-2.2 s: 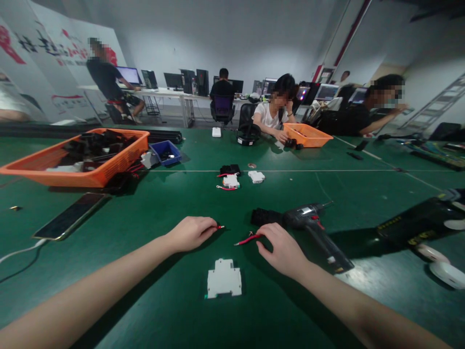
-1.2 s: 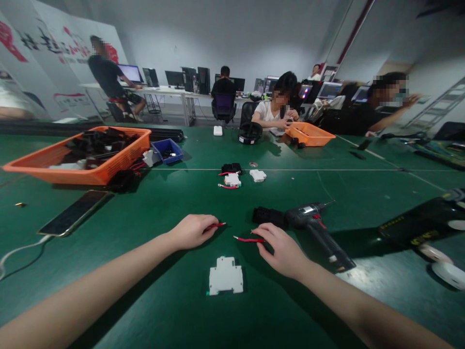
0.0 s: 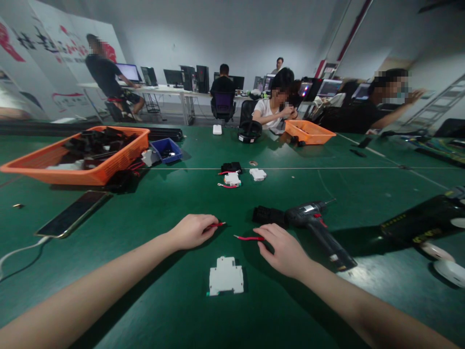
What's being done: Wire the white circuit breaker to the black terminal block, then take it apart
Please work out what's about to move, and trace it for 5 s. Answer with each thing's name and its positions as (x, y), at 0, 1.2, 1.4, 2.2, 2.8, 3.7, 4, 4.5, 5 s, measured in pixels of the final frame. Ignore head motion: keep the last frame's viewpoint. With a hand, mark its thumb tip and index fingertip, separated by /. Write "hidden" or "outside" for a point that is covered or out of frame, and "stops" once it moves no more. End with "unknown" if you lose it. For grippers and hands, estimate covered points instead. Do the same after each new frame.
white circuit breaker: (226, 277) (226, 277) (226, 277) (226, 277) (226, 277) (246, 242) (246, 240) (253, 242) (254, 243)
short red wire with ring terminal: (217, 225) (217, 225) (217, 225) (217, 228) (218, 226) (220, 232) (221, 232) (228, 240) (228, 241)
short red wire with ring terminal: (249, 238) (250, 239) (250, 239) (248, 239) (252, 222) (248, 217) stops
left hand: (215, 228)/(218, 227) (216, 228)/(217, 228) (216, 228)/(217, 228) (216, 229)/(217, 230) (217, 228)/(217, 229) (220, 224)/(221, 239) (219, 234)/(218, 234) (224, 238)/(223, 242) (224, 238)/(223, 244)
right hand: (262, 243)/(253, 232) (274, 225)/(271, 208) (273, 225)/(271, 208) (257, 255)/(251, 250) (261, 244)/(254, 234) (252, 251)/(250, 233) (252, 245)/(251, 228) (255, 245)/(258, 240) (255, 249)/(255, 242)

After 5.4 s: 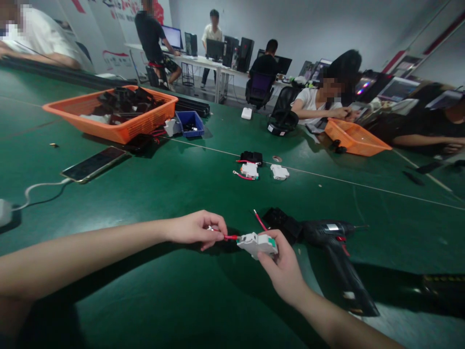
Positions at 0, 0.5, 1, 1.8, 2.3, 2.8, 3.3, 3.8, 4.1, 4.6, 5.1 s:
white circuit breaker: (257, 244) (257, 245) (255, 245) (252, 249) (251, 251) (250, 253) (247, 256) (247, 257) (247, 256) (246, 255) (243, 242)
short red wire with ring terminal: (229, 238) (229, 230) (229, 237) (228, 242) (228, 244) (229, 247) (224, 248) (223, 248) (223, 250) (221, 247) (218, 238)
left hand: (224, 238)/(224, 240) (226, 228)/(226, 232) (225, 236)/(228, 239) (225, 243)/(229, 243) (225, 244)/(228, 245) (223, 246)/(228, 246) (226, 251)/(230, 247) (229, 255)/(232, 250) (230, 257)/(236, 252) (229, 254)/(234, 251) (225, 245)/(229, 240)
right hand: (259, 251)/(260, 241) (259, 251)/(262, 240) (257, 252)/(258, 242) (252, 254)/(252, 245) (250, 255)/(250, 247) (249, 258)/(249, 251) (245, 262)/(245, 254) (245, 262)/(245, 253) (245, 262)/(244, 253) (244, 267)/(244, 249) unknown

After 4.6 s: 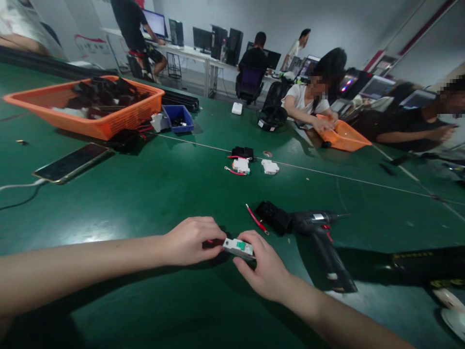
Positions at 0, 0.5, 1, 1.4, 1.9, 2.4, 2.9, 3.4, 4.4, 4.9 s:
white circuit breaker: (239, 248) (235, 237) (231, 236) (231, 235) (228, 235) (228, 234) (229, 234) (229, 234) (229, 234) (235, 234)
short red wire with ring terminal: (214, 242) (211, 234) stops
black cordless drill: (320, 231) (324, 234) (328, 236) (321, 252) (286, 323) (291, 308) (293, 305) (291, 310) (302, 307) (334, 218)
left hand: (223, 248)/(228, 245) (218, 240)/(222, 235) (216, 237)/(219, 232) (216, 238)/(219, 232) (214, 238)/(218, 233) (214, 237)/(220, 232) (215, 236)/(219, 231) (214, 237)/(219, 232) (216, 238)/(219, 232) (218, 234)/(223, 229)

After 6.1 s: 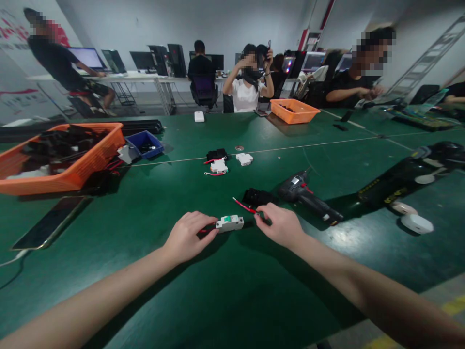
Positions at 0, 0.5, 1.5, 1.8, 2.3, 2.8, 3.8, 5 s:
short red wire with ring terminal: (246, 207) (250, 210) (252, 223) stops
black cordless drill: (303, 194) (303, 194) (303, 194) (303, 194) (303, 194) (303, 194) (303, 194) (295, 188)
right hand: (261, 215)/(259, 211) (261, 216)/(259, 214) (260, 223)/(257, 221) (258, 225)/(256, 225) (258, 225)/(256, 226) (258, 225)/(256, 226) (256, 224)/(251, 225) (286, 197)/(290, 187)

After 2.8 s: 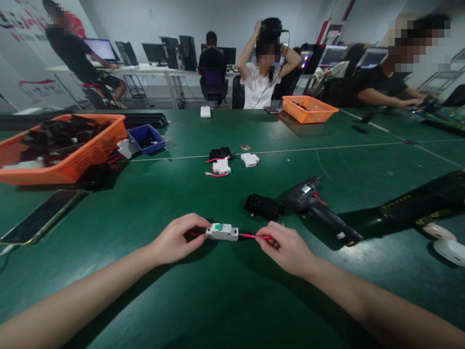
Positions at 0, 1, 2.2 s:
black cordless drill: (314, 204) (314, 204) (305, 198)
right hand: (259, 240)/(257, 240) (257, 239)/(251, 238) (294, 209)/(299, 197)

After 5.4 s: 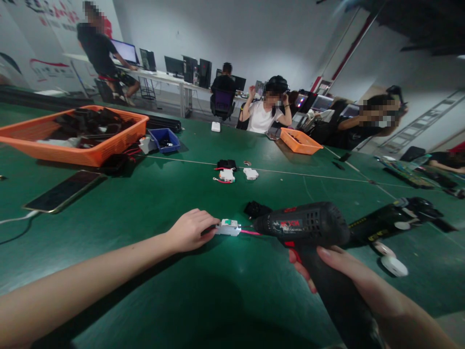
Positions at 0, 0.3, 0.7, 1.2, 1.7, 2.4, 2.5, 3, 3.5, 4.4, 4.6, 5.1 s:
white circuit breaker: (228, 228) (229, 228) (229, 227) (242, 227) hidden hidden hidden hidden hidden hidden hidden hidden
short red wire with ring terminal: (208, 231) (208, 230) (208, 230) (203, 227) (198, 223) (188, 227) (188, 226) (191, 226) (193, 225) (183, 220) stops
short red wire with ring terminal: (251, 233) (251, 233) (251, 233) (251, 233) (252, 235) (249, 234) (248, 235) (250, 234) (248, 233) (240, 222) stops
black cordless drill: (309, 238) (318, 234) (328, 230) (303, 210) (301, 214) stops
black terminal block: (256, 210) (256, 210) (256, 210) (256, 210) (256, 210) (257, 211) (256, 211) (257, 211) (260, 213) (266, 216) (266, 215) (268, 222)
left hand: (215, 231)/(221, 224) (215, 231)/(220, 224) (215, 231)/(221, 223) (237, 232)/(244, 224) (237, 235)/(240, 231) (230, 236)/(240, 230) (229, 236)/(239, 231) (231, 235)/(242, 230) (231, 234)/(243, 229) (223, 225)/(235, 219) stops

